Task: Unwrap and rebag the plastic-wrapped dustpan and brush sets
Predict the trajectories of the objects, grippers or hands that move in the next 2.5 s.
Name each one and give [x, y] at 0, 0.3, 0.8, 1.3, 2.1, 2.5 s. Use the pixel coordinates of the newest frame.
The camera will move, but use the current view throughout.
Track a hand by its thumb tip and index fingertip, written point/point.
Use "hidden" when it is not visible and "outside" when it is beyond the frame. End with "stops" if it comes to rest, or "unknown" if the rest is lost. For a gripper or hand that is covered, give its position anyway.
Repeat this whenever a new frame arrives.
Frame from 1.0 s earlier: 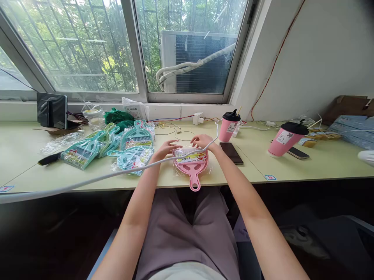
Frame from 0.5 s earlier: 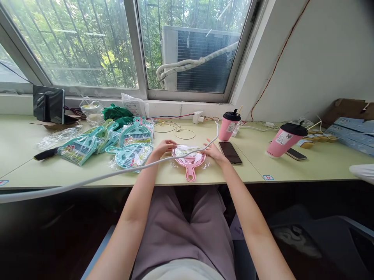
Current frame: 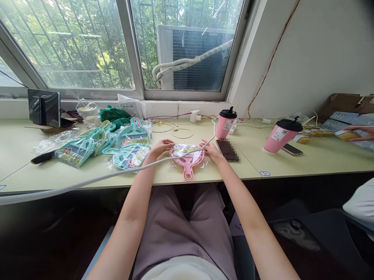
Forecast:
left hand: [176, 145]/[174, 144] [176, 146]/[175, 143] [176, 146]/[175, 144] [173, 138]/[173, 145] [182, 155]/[182, 152] [180, 153]/[176, 153]
right hand: [199, 146]/[200, 141] [203, 144]/[204, 143] [201, 146]/[202, 145] [200, 147]/[203, 149] [198, 151]/[201, 143] [199, 142]/[200, 140]

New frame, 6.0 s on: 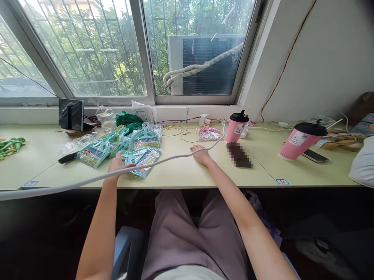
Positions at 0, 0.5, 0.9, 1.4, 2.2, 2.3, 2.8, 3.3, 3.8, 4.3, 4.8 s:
teal dustpan: [141, 159] [184, 159] [183, 153] [186, 150] [185, 150] [183, 148] [182, 148] [180, 148] [184, 148] [185, 147] [214, 154]
small teal brush with blue bristles: [143, 159] [184, 157] [183, 153] [186, 149] [185, 149] [183, 148] [182, 148] [180, 148] [184, 148] [185, 147] [214, 154]
colorful printed label card: hidden [184, 166] [181, 159] [184, 158] [187, 157] [185, 154] [183, 156] [181, 155] [185, 155] [199, 156] [216, 156]
clear plastic bag: [143, 162] [184, 161] [183, 155] [187, 152] [184, 152] [182, 150] [181, 151] [178, 150] [181, 149] [179, 147] [161, 137]
left hand: [137, 163]/[125, 153] [180, 154]/[177, 143] [179, 148]/[175, 144] [177, 148]/[175, 146] [175, 146]/[174, 145] [172, 145]/[172, 144] [173, 145]/[173, 144] [169, 142]/[167, 145] [174, 143]/[172, 146] [176, 143]/[174, 146] [157, 140]/[154, 136]
right hand: [193, 151]/[190, 150] [196, 143]/[191, 145] [186, 157]/[186, 158] [177, 158]/[176, 159] [183, 173]/[183, 176] [183, 171]/[181, 174] [197, 157]/[194, 160] [186, 156]/[188, 158] [195, 157]/[191, 157] [195, 155]/[190, 151] [219, 161]/[210, 157]

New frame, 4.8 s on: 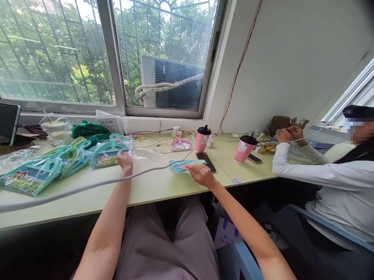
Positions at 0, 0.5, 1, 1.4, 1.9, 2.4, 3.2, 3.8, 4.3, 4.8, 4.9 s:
teal dustpan: [186, 165] [168, 171] [170, 171] [168, 172] [165, 171] [160, 163] [157, 171] [155, 177] [152, 175] [153, 162] [155, 162]
small teal brush with blue bristles: [186, 165] [168, 171] [170, 171] [168, 172] [165, 171] [183, 166] [183, 170] [184, 170] [186, 167] [163, 165] [158, 163]
colorful printed label card: [187, 167] [169, 177] [187, 150] [188, 154] [188, 160] stops
clear plastic bag: [133, 152] [148, 153] [140, 155] [143, 151] stops
left hand: [128, 154]/[125, 150] [148, 156]/[153, 158] [147, 156]/[152, 159] [160, 166]/[157, 168] [158, 162]/[154, 168] [150, 157]/[150, 159] [150, 159]/[148, 161] [149, 163]/[144, 165] [149, 161]/[147, 160] [150, 152]/[149, 156] [153, 155]/[152, 156]
right hand: [190, 171]/[182, 168] [167, 180]/[167, 181] [184, 149]/[182, 149] [172, 165]/[173, 166] [169, 162]/[170, 165] [177, 153]/[176, 161] [187, 158]/[187, 161] [186, 163]/[187, 162] [188, 157]/[187, 155] [168, 153]/[167, 153] [164, 153]/[163, 153]

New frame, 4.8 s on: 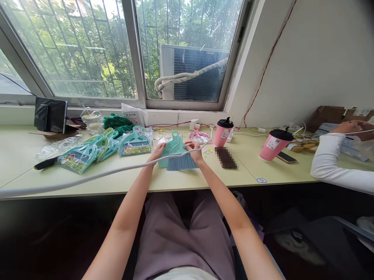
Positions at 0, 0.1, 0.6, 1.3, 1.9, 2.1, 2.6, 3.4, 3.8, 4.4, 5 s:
teal dustpan: [172, 152] [173, 152] [177, 154] [178, 154] [170, 148] [172, 149] [176, 151] [175, 147] [175, 143] [175, 145] [194, 142]
small teal brush with blue bristles: [181, 156] [177, 153] [177, 154] [178, 154] [171, 148] [172, 149] [176, 149] [175, 145] [175, 142] [175, 143] [195, 140]
colorful printed label card: [207, 152] [207, 152] [207, 152] [207, 152] [187, 174] [187, 180] [180, 154] [179, 150] [179, 147] [179, 148] [198, 147]
clear plastic bag: [163, 140] [163, 140] [163, 140] [163, 140] [163, 140] [163, 140] [163, 140] hidden hidden hidden [172, 139]
left hand: [169, 143]/[168, 146] [172, 145]/[170, 146] [174, 147]/[171, 147] [174, 147]/[170, 147] [162, 143]/[160, 147] [163, 144]/[162, 146] [167, 144]/[165, 145] [176, 150]/[170, 142] [175, 148]/[169, 140] [174, 148]/[171, 141] [177, 150]/[177, 150]
right hand: [186, 144]/[186, 144] [183, 144]/[182, 144] [182, 146]/[183, 147] [182, 145]/[183, 147] [191, 195]/[183, 183] [190, 191]/[181, 191] [175, 159]/[171, 157] [189, 148]/[201, 143] [178, 150]/[184, 146] [178, 148]/[179, 147] [197, 147]/[198, 146]

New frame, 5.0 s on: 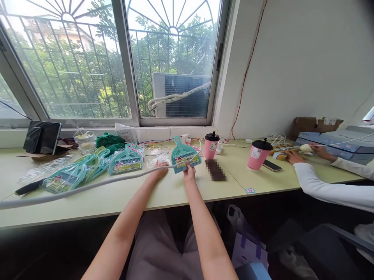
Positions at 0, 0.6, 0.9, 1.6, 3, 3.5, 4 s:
teal dustpan: [185, 156] [183, 160] hidden hidden [178, 169] [184, 170] [193, 165]
small teal brush with blue bristles: [185, 155] [183, 158] hidden hidden [178, 167] [184, 169] [193, 163]
colorful printed label card: [186, 162] [186, 164] hidden hidden [182, 171] [188, 172] [199, 165]
clear plastic bag: [158, 156] [158, 165] [150, 165] [149, 164] [156, 163] [149, 174] [158, 176]
left hand: [168, 166]/[169, 165] [170, 174]/[169, 169] [161, 169]/[158, 168] [154, 165]/[155, 166] [168, 162]/[168, 154] [163, 172]/[157, 160] [177, 178]/[182, 176]

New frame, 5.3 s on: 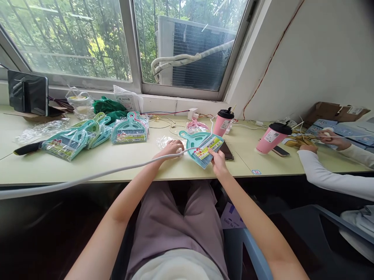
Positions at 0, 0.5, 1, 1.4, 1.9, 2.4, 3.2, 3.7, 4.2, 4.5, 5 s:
teal dustpan: [202, 147] [201, 154] [196, 151] [188, 155] [189, 149] [189, 143] [198, 141] [198, 139] [198, 139] [199, 142] [191, 147]
small teal brush with blue bristles: [202, 145] [201, 152] [196, 150] [188, 154] [189, 148] [189, 142] [198, 139] [198, 137] [198, 137] [199, 141] [191, 146]
colorful printed label card: [209, 148] [207, 153] [200, 152] [191, 158] [189, 153] [190, 149] [200, 149] [200, 147] [201, 147] [207, 147] [197, 150]
clear plastic bag: [167, 144] [163, 140] [178, 124] [180, 121] [181, 124] [178, 120] [185, 122] [183, 128] [184, 129] [182, 134] [178, 141]
left hand: [179, 153]/[184, 152] [171, 143]/[174, 144] [174, 136]/[175, 138] [174, 134]/[175, 136] [178, 136]/[179, 138] [176, 134]/[169, 126] [185, 147]/[185, 131] [190, 150]/[189, 142] [189, 151]/[189, 147] [178, 150]/[182, 142] [173, 136]/[177, 130]
right hand: [207, 148]/[210, 145] [207, 154]/[209, 152] [201, 152]/[203, 150] [193, 156]/[195, 152] [192, 152]/[196, 148] [194, 148]/[201, 145] [202, 149]/[208, 147] [201, 146]/[203, 142] [202, 147]/[206, 143] [206, 147]/[209, 142] [198, 147]/[201, 142]

